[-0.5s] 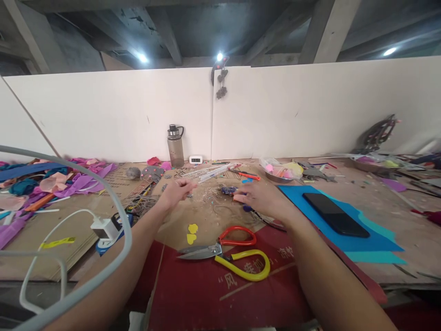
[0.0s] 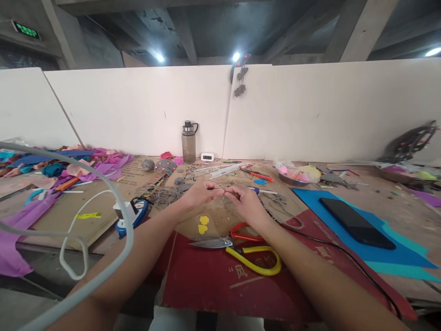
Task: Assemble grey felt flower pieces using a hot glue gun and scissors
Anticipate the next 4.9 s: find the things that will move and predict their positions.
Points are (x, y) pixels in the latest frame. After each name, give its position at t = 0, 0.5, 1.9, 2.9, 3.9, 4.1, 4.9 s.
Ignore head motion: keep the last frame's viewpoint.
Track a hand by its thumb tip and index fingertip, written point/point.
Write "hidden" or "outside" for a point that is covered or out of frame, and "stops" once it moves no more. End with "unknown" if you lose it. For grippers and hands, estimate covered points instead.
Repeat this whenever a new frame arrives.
yellow felt heart: (204, 220) (204, 220) (204, 220) (212, 207) (212, 187) (210, 202) (210, 202)
left hand: (224, 192)/(218, 197) (228, 196)/(217, 203) (215, 187)/(207, 193) (220, 190)/(215, 201) (214, 194)/(208, 198) (211, 196)/(207, 194) (227, 189)/(224, 193)
right hand: (225, 193)/(222, 196) (218, 203)/(219, 184) (212, 208)/(213, 213) (213, 206)/(216, 213) (225, 188)/(221, 198) (225, 188)/(222, 198) (222, 190)/(221, 201)

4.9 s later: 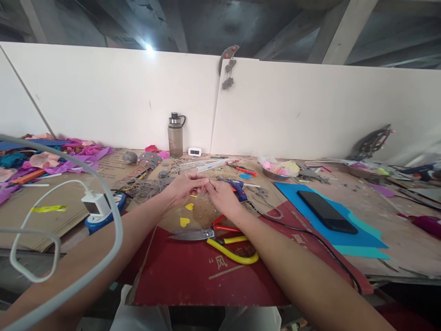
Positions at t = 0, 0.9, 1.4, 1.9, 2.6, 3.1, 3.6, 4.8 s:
blue hot glue gun: (236, 186) (231, 184) (232, 181) (229, 175) (222, 162) (220, 165) (220, 164) (227, 175)
short grey string: (207, 183) hidden hidden hidden (195, 173) (196, 172) (196, 172) (200, 176)
left hand: (210, 181)/(208, 185) (200, 169)/(197, 174) (200, 173)/(194, 180) (199, 175)/(195, 182) (194, 172)/(190, 177) (197, 173)/(193, 176) (197, 172)/(192, 177) (202, 174)/(201, 178)
right hand: (206, 182)/(204, 194) (232, 190)/(236, 192) (236, 186)/(238, 190) unknown

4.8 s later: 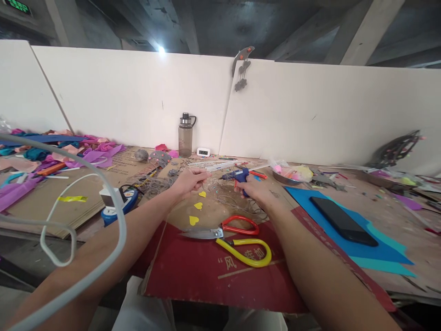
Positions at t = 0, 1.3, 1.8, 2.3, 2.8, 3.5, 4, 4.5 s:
scissors with red and yellow handles: (220, 234) (220, 234) (220, 234) (220, 234) (220, 234) (221, 232) (248, 188) (238, 194)
short grey string: (210, 176) (222, 182) (222, 181) (221, 182) (220, 175) (215, 174) (212, 173) (211, 174)
left hand: (213, 174)/(211, 177) (222, 181)/(219, 187) (222, 177)/(220, 183) (224, 179)/(221, 186) (220, 175)/(218, 181) (213, 170)/(210, 174) (214, 170)/(210, 175) (215, 176)/(209, 180)
right hand: (235, 184)/(239, 185) (227, 174)/(233, 184) (245, 162)/(229, 173) (222, 176)/(220, 178) (227, 172)/(224, 168) (245, 249)/(222, 224) (248, 209)/(243, 198) (236, 205)/(234, 207)

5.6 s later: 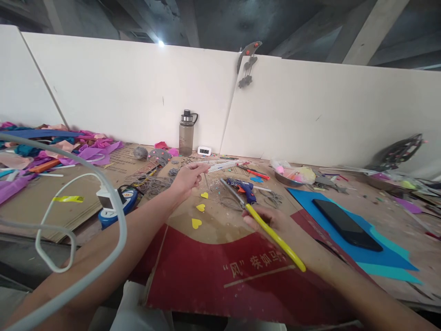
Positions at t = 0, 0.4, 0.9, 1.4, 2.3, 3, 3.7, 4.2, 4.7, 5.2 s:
scissors with red and yellow handles: (245, 204) (240, 243) stops
yellow felt heart: (205, 195) (205, 195) (205, 195) (206, 193) (210, 192) (220, 191) (219, 182) (222, 182) (218, 189) (216, 180)
short grey string: (206, 177) (220, 173) (224, 180) hidden hidden hidden hidden hidden hidden hidden
left hand: (211, 165)/(208, 171) (221, 170)/(221, 174) (228, 176)/(222, 186) (208, 197)/(203, 193) (209, 197)/(210, 191) (224, 188)/(217, 188) (224, 182)/(220, 184) (229, 187)/(224, 188) (223, 187)/(219, 191) (222, 180)/(216, 183)
right hand: (244, 219)/(244, 221) (257, 235)/(242, 223) (226, 174)/(226, 175) (242, 169)/(247, 173) (221, 190)/(222, 193) (223, 185)/(223, 187) (227, 184)/(223, 185) (227, 183)/(224, 185) (226, 187)/(224, 189) (227, 185)/(227, 190)

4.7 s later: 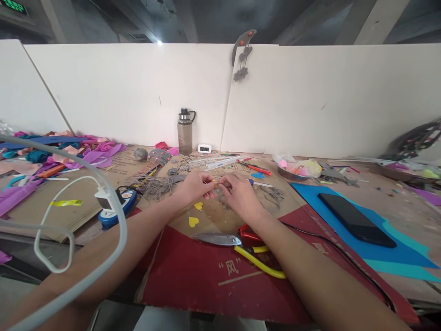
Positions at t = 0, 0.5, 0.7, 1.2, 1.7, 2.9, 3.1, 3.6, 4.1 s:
yellow felt heart: (214, 187) (212, 178) (215, 181) (206, 192) stops
small grey felt piece: hidden (172, 172) (172, 172) (172, 172) hidden (211, 167) (185, 161) (173, 168) hidden
left hand: (220, 185)/(216, 189) (218, 178)/(213, 181) (219, 179)/(214, 182) (200, 180)/(200, 182) (176, 175)/(173, 172) (210, 174)/(209, 163) (188, 166)/(185, 159) (176, 172)/(173, 169) (187, 164)/(186, 164)
right hand: (223, 185)/(221, 187) (224, 183)/(224, 188) (224, 181)/(225, 187) (220, 198)/(219, 202) (218, 198)/(218, 195) (225, 178)/(225, 182) (225, 181)/(224, 186) (224, 185)/(223, 189) (225, 186)/(223, 189)

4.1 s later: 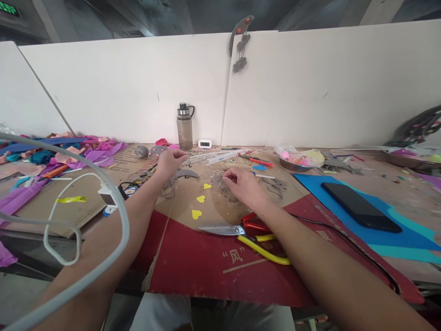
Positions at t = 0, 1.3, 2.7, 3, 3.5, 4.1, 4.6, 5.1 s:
blue hot glue gun: (235, 174) (235, 174) (235, 174) (235, 174) (238, 175) (266, 138) (238, 144) (226, 154)
yellow felt heart: (207, 186) (210, 175) (218, 174) (208, 164) (203, 162) (207, 169) (202, 161) (198, 155)
thin grey string: hidden hidden (219, 182) (211, 172) (208, 172) (210, 178) (208, 171) (205, 166)
left hand: (187, 159)/(186, 159) (212, 174)/(210, 173) (218, 178)/(217, 179) (209, 166)/(207, 169) (203, 166)/(202, 168) (207, 173)/(204, 176) (204, 163)/(199, 168) (200, 158)/(197, 163)
right hand: (226, 179)/(224, 182) (228, 179)/(226, 180) (226, 178)/(224, 181) (235, 166)/(234, 172) (244, 182)/(246, 180) (261, 151)/(263, 149) (238, 161)/(237, 158) (229, 169)/(227, 164)

